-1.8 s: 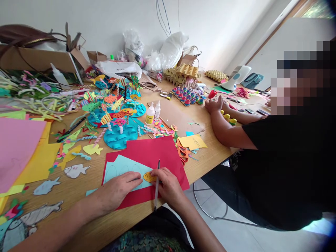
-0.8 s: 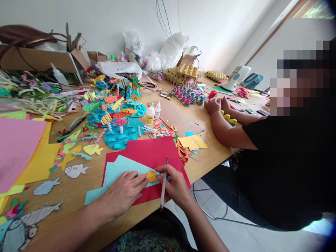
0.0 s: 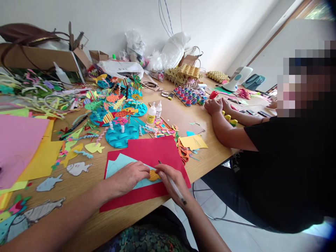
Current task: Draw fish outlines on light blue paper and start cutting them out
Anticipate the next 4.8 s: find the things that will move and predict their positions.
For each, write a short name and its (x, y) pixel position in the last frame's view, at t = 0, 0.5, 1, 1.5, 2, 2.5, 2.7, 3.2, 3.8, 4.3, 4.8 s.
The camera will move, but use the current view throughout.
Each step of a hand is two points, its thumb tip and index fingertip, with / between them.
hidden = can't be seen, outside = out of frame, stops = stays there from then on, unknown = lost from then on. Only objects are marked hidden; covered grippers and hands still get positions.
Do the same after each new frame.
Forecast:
gray pen with black ends: (173, 183) (172, 177) (170, 173) (167, 174) (163, 174) stops
left hand: (146, 178)/(152, 180) (147, 170)/(151, 177) (140, 168)/(147, 171) (149, 197)/(155, 186) (150, 197)/(153, 185) (149, 196)/(151, 191) (150, 196)/(151, 191) (149, 195)/(153, 186) stops
right hand: (160, 172)/(154, 171) (157, 178)/(157, 180) (158, 174)/(156, 177) (155, 175)/(154, 176) (152, 176)/(150, 178) stops

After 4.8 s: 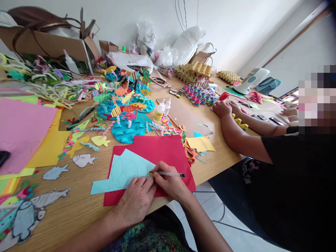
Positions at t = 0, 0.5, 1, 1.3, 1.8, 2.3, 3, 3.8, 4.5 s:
gray pen with black ends: (168, 174) (169, 171) (169, 170) (170, 169) (175, 169) (172, 170) (172, 170) (175, 170) (175, 170)
left hand: (150, 193)/(156, 185) (151, 191)/(156, 184) (149, 189)/(157, 179) (149, 188)/(157, 179) (151, 187)/(158, 179) (149, 188)/(157, 180) (149, 187)/(157, 178) (151, 185)/(159, 178) (151, 184)/(159, 177)
right hand: (156, 173)/(154, 175) (157, 172)/(156, 174) (158, 171)/(157, 173) (160, 170)/(159, 171) (162, 169)/(161, 171) (160, 170)/(159, 172) (161, 170)/(160, 172) (164, 169)/(163, 171) (164, 169)/(163, 172)

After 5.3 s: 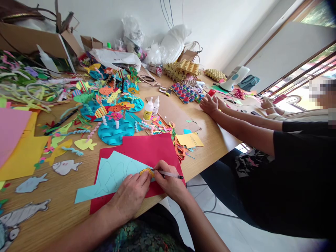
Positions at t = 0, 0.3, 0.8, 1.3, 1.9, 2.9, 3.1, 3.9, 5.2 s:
gray pen with black ends: (167, 174) (169, 174) (168, 173) (168, 173) (170, 176) (173, 175) (173, 175) (173, 179) (174, 185)
right hand: (156, 171)/(155, 174) (157, 171)/(155, 173) (156, 170)/(154, 172) (157, 172)/(155, 174) (159, 175)/(158, 177) (162, 172)/(161, 175) (162, 172)/(161, 175) (162, 175)/(161, 177) (164, 180)/(162, 182)

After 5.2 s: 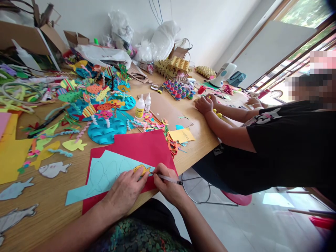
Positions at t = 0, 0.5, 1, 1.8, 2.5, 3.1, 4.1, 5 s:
gray pen with black ends: (166, 178) (167, 178) (166, 177) (165, 174) (162, 177) (160, 178) (160, 178) (167, 175)
left hand: (137, 181)/(148, 173) (137, 182)/(148, 174) (137, 182)/(147, 175) (136, 180)/(146, 176) (137, 180)/(146, 177) (138, 174)/(147, 177) stops
right hand: (157, 175)/(155, 177) (158, 177)/(156, 179) (156, 177)/(154, 178) (154, 174)/(152, 176) (152, 176)/(150, 178) (151, 178)/(148, 180) (150, 178)/(148, 179) (153, 168)/(152, 167)

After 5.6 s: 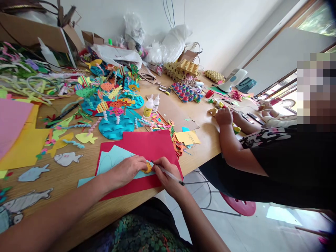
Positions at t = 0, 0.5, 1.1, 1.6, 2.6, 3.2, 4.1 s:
gray pen with black ends: (168, 173) (165, 168) (164, 168) (164, 168) (162, 169) (162, 168) (168, 172)
right hand: (156, 166)/(154, 166) (156, 173)/(152, 174) (155, 173)/(151, 174) (155, 173)/(152, 175) (152, 173)/(149, 175) (152, 173)/(149, 174) (155, 171)/(153, 172)

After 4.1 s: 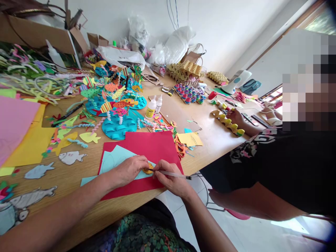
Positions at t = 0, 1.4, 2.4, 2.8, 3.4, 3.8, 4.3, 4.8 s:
gray pen with black ends: (171, 174) (164, 171) (161, 173) (161, 174) (161, 174) (162, 174) (165, 174) (166, 175)
right hand: (157, 172)/(155, 173) (152, 174)/(149, 176) (148, 172)/(146, 174) (148, 172)/(146, 174) (147, 172)/(146, 174) (150, 173)/(147, 175) (153, 175)/(150, 177) (153, 175)/(150, 177)

